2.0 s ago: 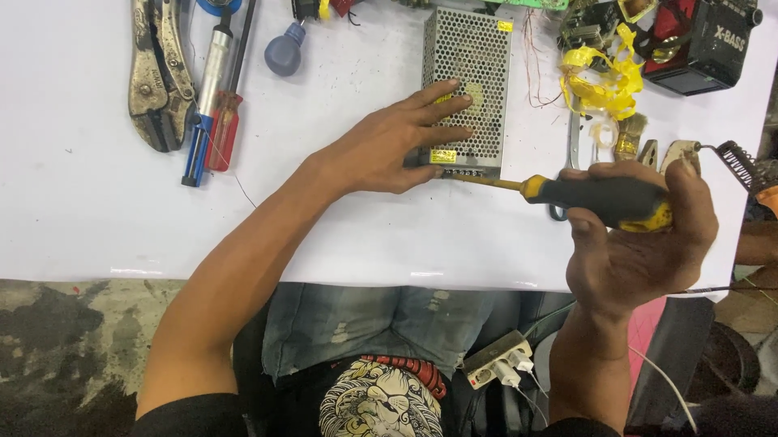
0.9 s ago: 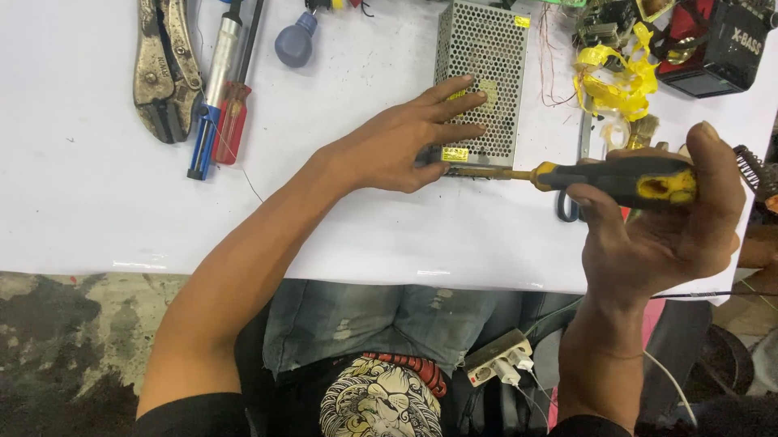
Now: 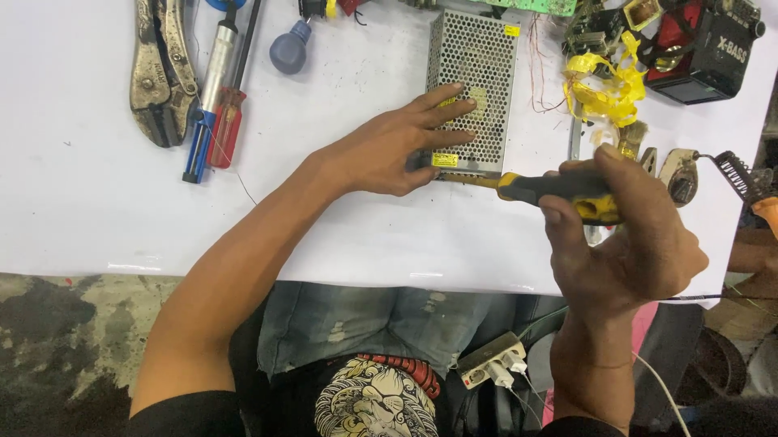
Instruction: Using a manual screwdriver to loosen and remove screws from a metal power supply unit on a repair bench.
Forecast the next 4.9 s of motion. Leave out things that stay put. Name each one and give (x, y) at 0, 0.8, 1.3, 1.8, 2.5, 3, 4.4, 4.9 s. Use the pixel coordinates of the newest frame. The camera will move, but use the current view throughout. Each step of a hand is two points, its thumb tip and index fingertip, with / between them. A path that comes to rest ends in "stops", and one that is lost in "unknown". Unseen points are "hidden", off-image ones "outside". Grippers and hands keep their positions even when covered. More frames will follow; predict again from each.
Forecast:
yellow and black screwdriver: (537, 191) (543, 175) (544, 175) (616, 211) (615, 211) (610, 202) (573, 172) (593, 167)
left hand: (431, 167)/(475, 136) (435, 168)/(476, 133) (435, 169)/(476, 136) (455, 182)/(474, 137) (462, 171)/(473, 137) stops
right hand: (552, 195)/(611, 163) (596, 197)/(619, 136) (588, 196)/(635, 132) (640, 223)/(773, 200) (636, 231)/(749, 220) (632, 219)/(740, 205) (689, 187)/(620, 203) (669, 181)/(695, 149)

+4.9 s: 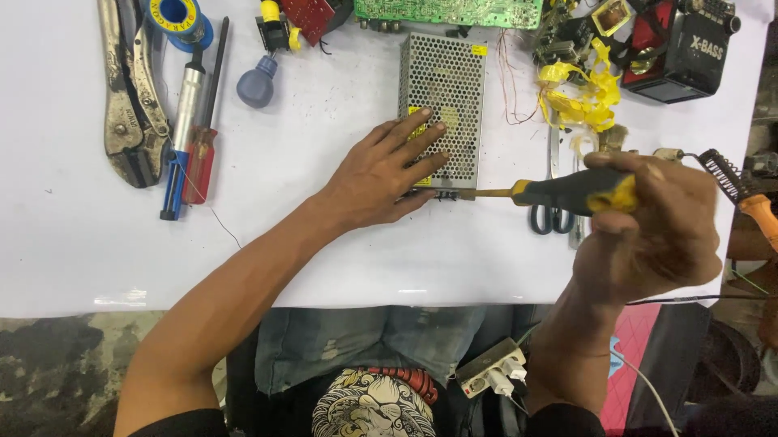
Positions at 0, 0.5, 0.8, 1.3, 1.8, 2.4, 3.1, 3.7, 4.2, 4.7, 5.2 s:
yellow and black screwdriver: (547, 194) (548, 212) (555, 206) (563, 218) (564, 211) (566, 212) (569, 210) (569, 207) (568, 207) (565, 203) (552, 196)
right hand: (618, 209)/(643, 175) (605, 240)/(671, 175) (558, 200)/(684, 171) (572, 218)/(700, 197) (574, 211)/(700, 190) (577, 210)/(708, 195) (579, 210)/(712, 197) (581, 203)/(709, 196) (579, 214)/(708, 196) (572, 205)/(699, 184) (646, 178)/(597, 162)

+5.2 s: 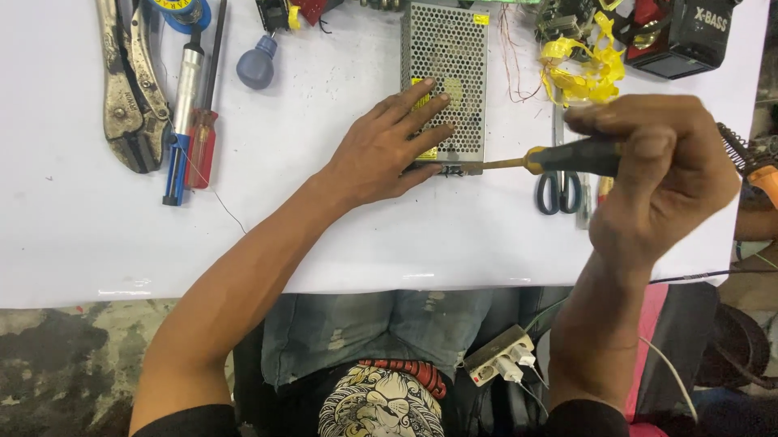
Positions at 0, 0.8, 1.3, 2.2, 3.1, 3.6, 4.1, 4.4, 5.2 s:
yellow and black screwdriver: (562, 158) (529, 147) (549, 134) (553, 149) (558, 166) (549, 167) (559, 161) (552, 161) (543, 157)
right hand: (660, 127)/(606, 121) (654, 111)/(593, 144) (653, 147)/(615, 93) (588, 188)/(647, 97) (583, 176)/(681, 133) (557, 157)/(644, 112) (582, 167)/(679, 129) (572, 169)/(665, 131) (605, 183)/(631, 114)

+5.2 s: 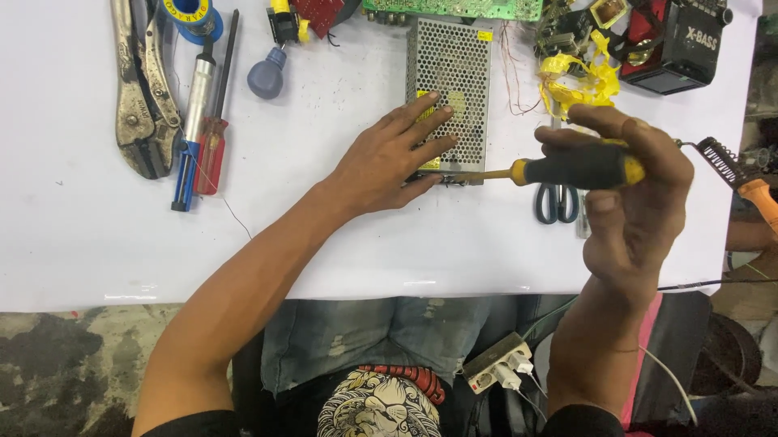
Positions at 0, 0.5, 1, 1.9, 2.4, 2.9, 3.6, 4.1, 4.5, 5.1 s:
yellow and black screwdriver: (545, 170) (549, 172) (573, 186) (573, 187) (573, 185) (583, 187) (579, 187) (579, 186) (577, 177) (564, 172)
right hand: (603, 196)/(628, 132) (618, 194)/(661, 121) (596, 203)/(693, 157) (598, 205)/(687, 171) (597, 202)/(699, 170) (624, 208)/(728, 174) (615, 202)/(715, 169) (606, 203)/(715, 176) (615, 191)/(704, 145) (634, 190)/(671, 126)

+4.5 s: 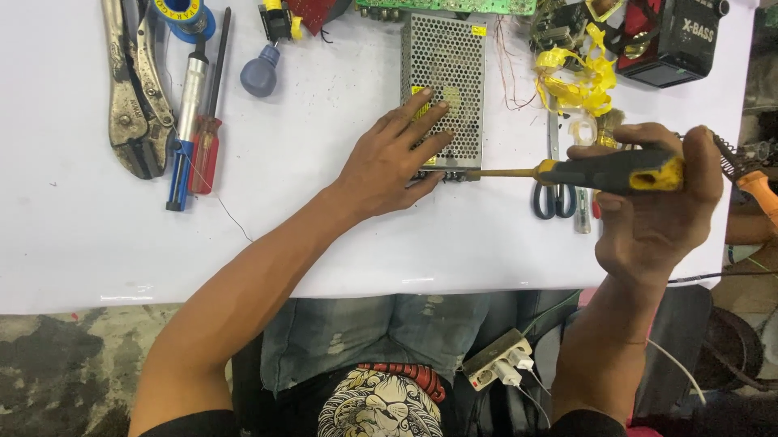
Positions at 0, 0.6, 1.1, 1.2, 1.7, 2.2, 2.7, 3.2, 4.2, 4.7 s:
yellow and black screwdriver: (571, 171) (558, 167) (564, 168) (566, 169) (560, 171) (556, 177) (578, 195) (569, 185) stops
right hand: (610, 185)/(698, 137) (628, 184)/(664, 118) (617, 170)/(650, 129) (625, 192)/(651, 129) (615, 208)/(667, 134) (569, 182)/(645, 153) (591, 202)/(712, 185) (576, 190)/(683, 166) (573, 192)/(692, 174) (573, 185)/(687, 174)

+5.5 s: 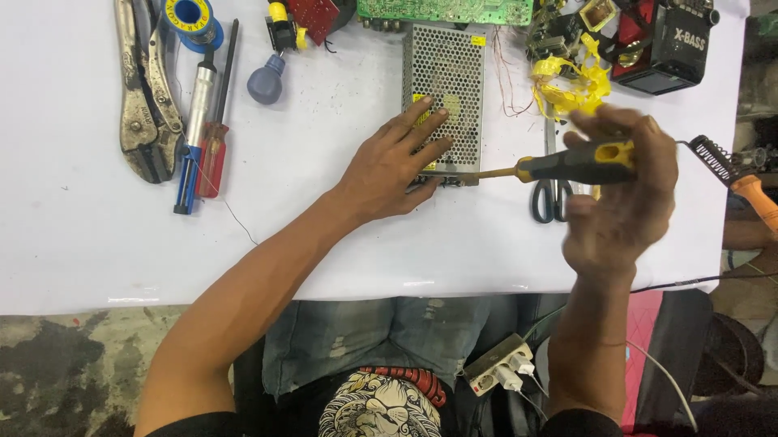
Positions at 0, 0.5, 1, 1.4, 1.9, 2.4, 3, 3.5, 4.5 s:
yellow and black screwdriver: (547, 166) (546, 171) (542, 171) (545, 176) (560, 187) (556, 186) (557, 193) (558, 184) (548, 172)
left hand: (441, 175)/(450, 142) (439, 175)/(449, 144) (440, 175)/(448, 143) (442, 176)/(449, 142) (436, 173)/(450, 142) (435, 173)/(450, 143) (436, 174)/(451, 142) (437, 173)/(450, 142) (424, 180)/(450, 142)
right hand: (586, 197)/(645, 123) (588, 175)/(627, 133) (588, 177)/(619, 139) (587, 186)/(621, 147) (577, 194)/(676, 164) (574, 192)/(671, 167) (575, 203)/(683, 183) (578, 197)/(685, 169) (595, 202)/(635, 129)

